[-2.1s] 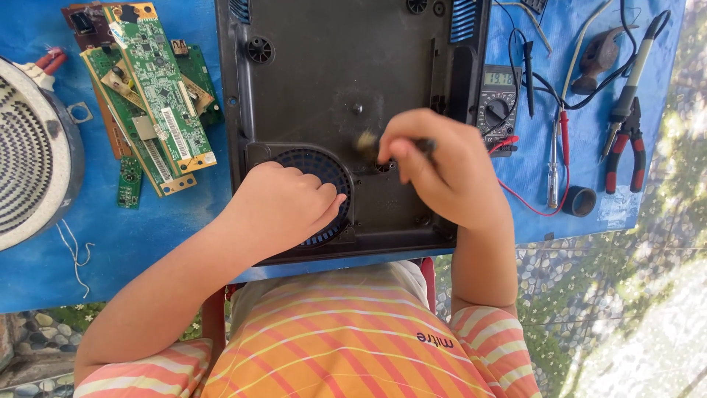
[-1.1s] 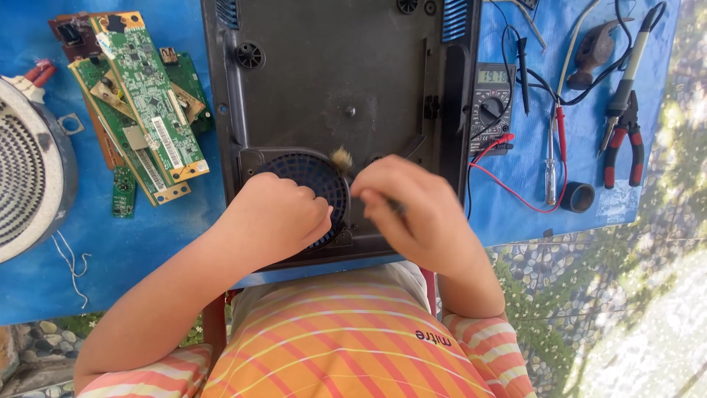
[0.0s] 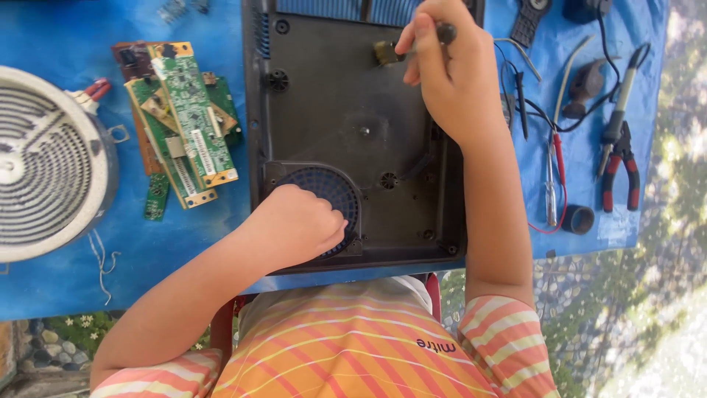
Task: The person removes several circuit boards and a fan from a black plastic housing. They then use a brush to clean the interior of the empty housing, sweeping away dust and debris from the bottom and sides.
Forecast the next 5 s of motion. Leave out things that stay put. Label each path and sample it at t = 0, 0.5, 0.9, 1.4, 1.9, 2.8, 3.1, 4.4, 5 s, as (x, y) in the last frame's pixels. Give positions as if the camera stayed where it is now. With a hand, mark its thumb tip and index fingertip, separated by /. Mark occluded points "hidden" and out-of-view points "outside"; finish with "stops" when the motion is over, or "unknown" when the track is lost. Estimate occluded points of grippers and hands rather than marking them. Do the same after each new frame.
small black-handled brush: (413, 44) (321, 23) (312, 26) (327, 12) outside (347, 38) (333, 27) (509, 36) (473, 57)
left hand: (343, 222)/(308, 239) (343, 222)/(309, 237) (341, 222)/(308, 238) (345, 223)/(310, 238) (344, 223)/(308, 239) (346, 223)/(308, 239) (347, 223)/(311, 238) (349, 222)/(319, 228) (354, 160)/(327, 173)
right hand: (428, 18)/(413, 37) (316, 12)/(318, 25) (325, 28)/(302, 29) (335, 20)/(315, 22) outside (329, 41)/(319, 44) (332, 26)/(338, 63) (507, 16)/(504, 11) (459, 62)/(456, 76)

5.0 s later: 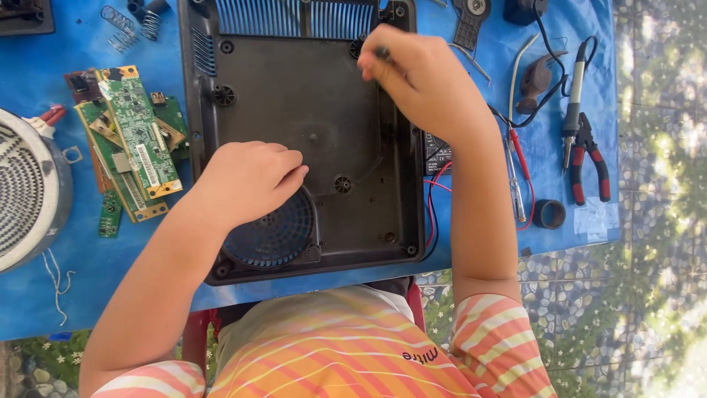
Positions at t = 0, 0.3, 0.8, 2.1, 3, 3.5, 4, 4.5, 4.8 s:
small black-handled brush: (379, 53) (385, 88) (399, 93) (381, 208) (403, 241) (386, 223) (367, 213) (355, 228) (346, 237)
left hand: (300, 167)/(276, 182) (298, 165)/(272, 183) (297, 164)/(271, 182) (299, 164)/(276, 179) (300, 164)/(279, 178) (300, 165)/(280, 178) (297, 161)/(280, 176) (287, 152)/(277, 159) (285, 153)/(277, 162)
right hand: (365, 59)/(370, 74) (367, 82)/(375, 100) (399, 58)/(401, 77) (372, 242)/(368, 243) (420, 269)/(409, 266) (396, 243)/(385, 240) (380, 244)/(366, 241) (377, 265)/(358, 274) (366, 277)/(352, 280)

